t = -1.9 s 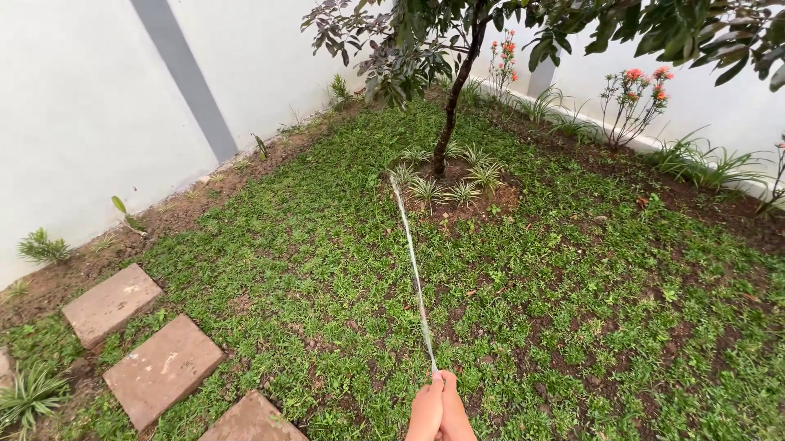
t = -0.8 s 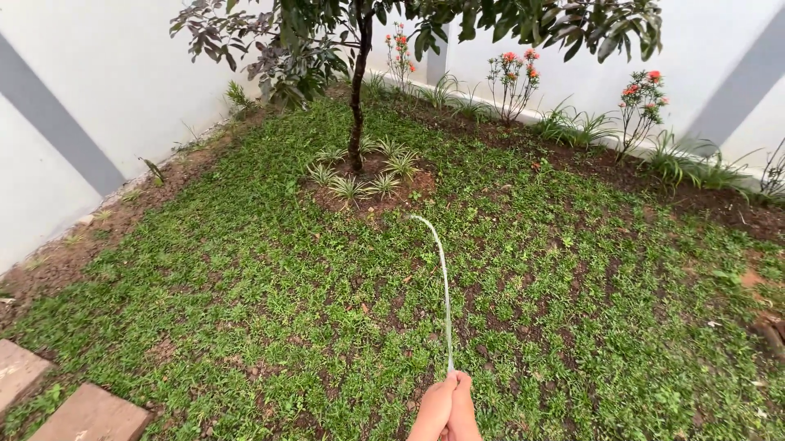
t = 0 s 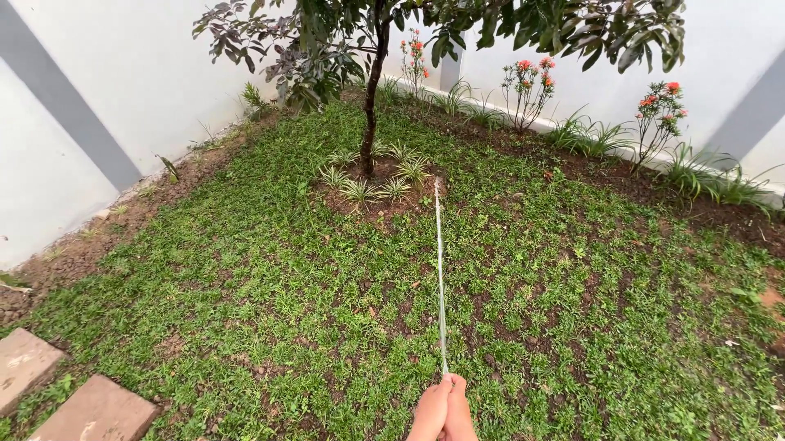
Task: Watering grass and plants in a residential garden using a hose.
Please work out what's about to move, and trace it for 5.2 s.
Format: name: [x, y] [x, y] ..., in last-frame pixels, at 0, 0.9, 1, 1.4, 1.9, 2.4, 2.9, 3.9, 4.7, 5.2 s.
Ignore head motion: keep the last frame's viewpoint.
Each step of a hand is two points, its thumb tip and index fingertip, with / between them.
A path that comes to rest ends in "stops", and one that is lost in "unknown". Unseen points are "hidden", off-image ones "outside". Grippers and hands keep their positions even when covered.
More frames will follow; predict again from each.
red garden hose: [445, 377] [399, 385] [395, 383] [394, 363] [410, 358] [436, 367] [429, 371] [417, 374] [459, 384] [413, 385]
left hand: [446, 375]/[454, 394] [397, 384]/[406, 395] [395, 382]/[400, 395] [393, 364]/[403, 382] [409, 360]/[416, 374] [436, 368]/[440, 382] [430, 371]/[438, 383] [418, 373]/[423, 386] [460, 382]/[466, 399] [413, 383]/[422, 396]
right hand: [452, 375]/[445, 375] [398, 387]/[399, 383] [395, 385]/[395, 380] [397, 365]/[393, 363] [413, 357]/[410, 354] [437, 367]/[438, 363] [429, 373]/[431, 367] [418, 378]/[420, 370] [458, 387]/[463, 380] [415, 387]/[416, 382]

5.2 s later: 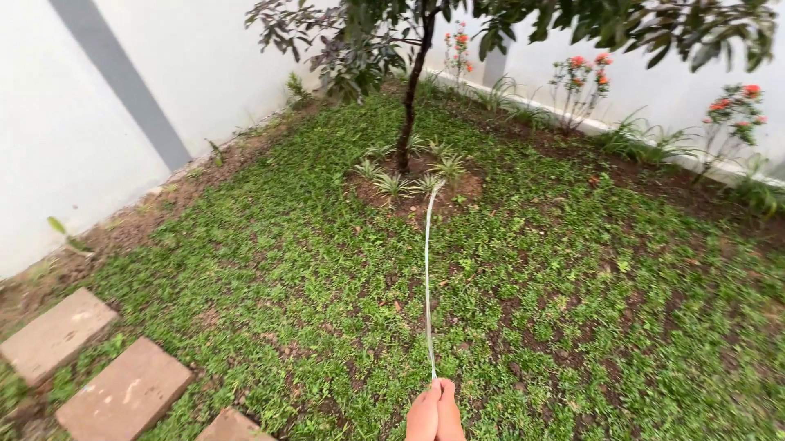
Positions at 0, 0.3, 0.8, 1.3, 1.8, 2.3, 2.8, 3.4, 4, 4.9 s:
red garden hose: [434, 382] [405, 381] [414, 383] [466, 401] [488, 388] [467, 389] [424, 383] [410, 357] [438, 349] [467, 363]
left hand: [434, 380]/[442, 394] [405, 380]/[410, 391] [412, 378]/[423, 393] [467, 397]/[477, 412] [487, 388]/[493, 410] [465, 388]/[473, 398] [425, 372]/[437, 384] [408, 358]/[419, 370] [437, 352]/[446, 365] [473, 366]/[474, 366]
right hand: [436, 384]/[436, 379] [406, 382]/[408, 379] [414, 383]/[417, 379] [465, 401]/[470, 399] [490, 390]/[490, 386] [467, 389]/[469, 386] [425, 382]/[423, 381] [409, 363]/[414, 353] [436, 352]/[442, 345] [466, 363]/[469, 358]

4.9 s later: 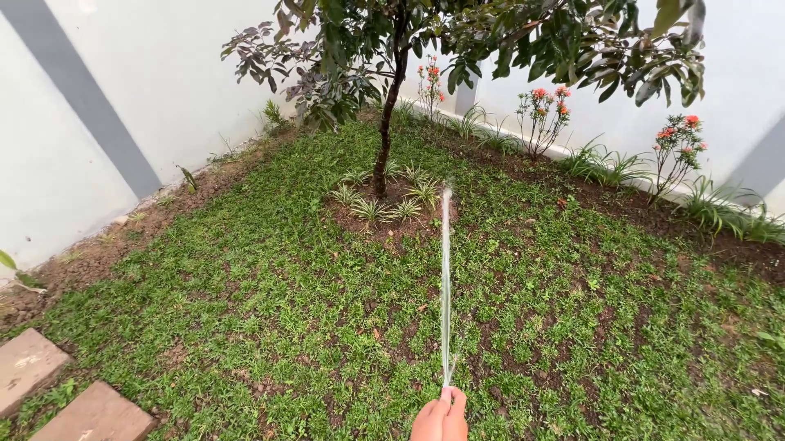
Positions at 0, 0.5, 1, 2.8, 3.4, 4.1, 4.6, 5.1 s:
red garden hose: [446, 392] [485, 389] [539, 416] [504, 395] [514, 405] outside [518, 412] [477, 382]
left hand: [451, 395]/[453, 395] [484, 386]/[492, 406] [539, 411]/[544, 437] unknown
right hand: [445, 392]/[449, 387] [481, 390]/[486, 385] [541, 413]/[533, 407] [505, 395]/[507, 391] [513, 406]/[515, 403] outside [519, 413]/[517, 411] [478, 384]/[476, 381]

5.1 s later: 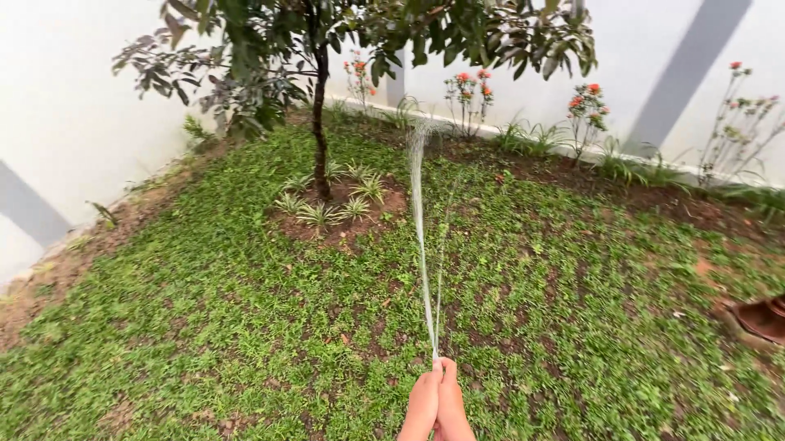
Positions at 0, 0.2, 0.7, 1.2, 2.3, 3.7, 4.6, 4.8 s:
red garden hose: [437, 364] [432, 364] [441, 364] [451, 366] [441, 367] [424, 363] [469, 376] [482, 386]
left hand: [435, 363]/[444, 385] [431, 362]/[441, 384] [439, 365]/[447, 382] [449, 368]/[461, 379] [439, 365]/[449, 381] [424, 363]/[433, 376] [468, 376]/[476, 395] [481, 385]/[490, 406]
right hand: [438, 366]/[436, 363] [434, 364]/[433, 361] [441, 367]/[441, 361] [451, 366]/[454, 364] [441, 367]/[442, 364] [427, 365]/[424, 362] [469, 377]/[470, 375] [482, 387]/[484, 386]

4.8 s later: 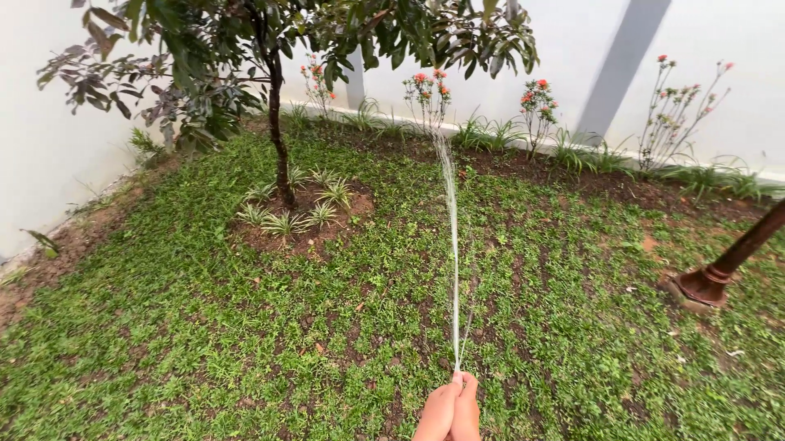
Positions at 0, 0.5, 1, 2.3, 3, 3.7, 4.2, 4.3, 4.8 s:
red garden hose: [457, 376] [491, 392] [497, 403] [538, 424] [574, 440] [507, 404] [435, 372] [420, 368] [370, 353]
left hand: [456, 375]/[466, 394] [492, 392]/[500, 411] [498, 403]/[509, 418] [540, 421]/outside [575, 439]/outside [514, 403]/[515, 422] [435, 367]/[442, 389] [422, 363]/[429, 384] [378, 359]/[376, 350]
right hand: [457, 376]/[460, 375] [491, 390]/[493, 390] [499, 401]/[500, 402] [536, 421]/[539, 422] [572, 436]/[575, 440] [509, 402]/[508, 403] [432, 374]/[436, 369] [418, 370]/[422, 364] [370, 359]/[374, 350]

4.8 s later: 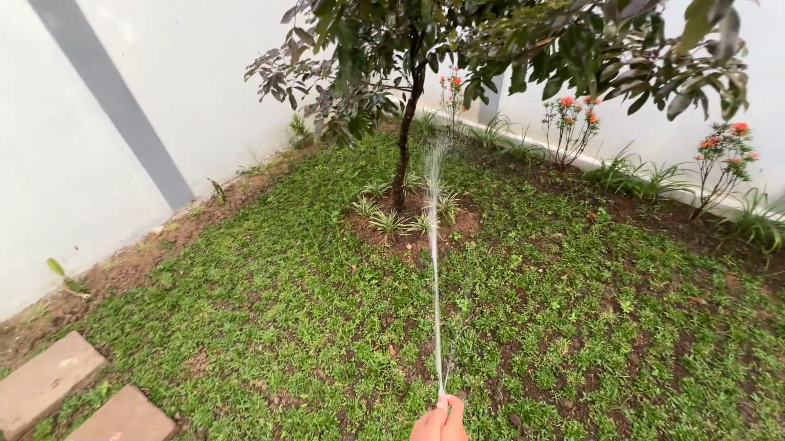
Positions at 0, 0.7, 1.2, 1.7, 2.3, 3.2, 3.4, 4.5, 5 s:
red garden hose: [443, 399] [353, 423] outside outside outside outside outside outside outside
left hand: [449, 409]/[449, 398] [359, 423]/[367, 423] outside outside outside outside outside outside outside
right hand: [441, 406]/[448, 399] [357, 420]/[358, 419] outside outside outside outside outside outside unknown

